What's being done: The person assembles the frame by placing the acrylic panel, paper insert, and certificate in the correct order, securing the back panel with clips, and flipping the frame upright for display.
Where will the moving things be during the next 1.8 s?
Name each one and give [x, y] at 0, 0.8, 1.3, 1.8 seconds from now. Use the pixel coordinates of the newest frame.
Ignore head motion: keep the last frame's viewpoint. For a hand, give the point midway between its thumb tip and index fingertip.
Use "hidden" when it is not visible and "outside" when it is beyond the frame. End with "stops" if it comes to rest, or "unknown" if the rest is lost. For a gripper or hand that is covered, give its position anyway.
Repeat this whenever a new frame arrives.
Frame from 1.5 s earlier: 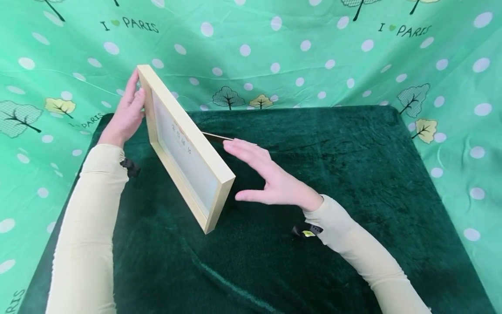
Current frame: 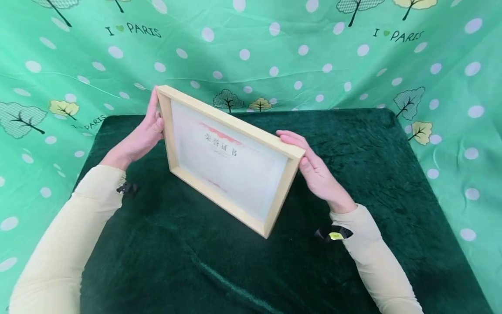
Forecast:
wooden certificate frame: [227, 160] [262, 157] [271, 163] [271, 163]
left hand: [153, 100] [170, 130] [180, 150] [182, 156]
right hand: [288, 146] [340, 114] [353, 118] [352, 119]

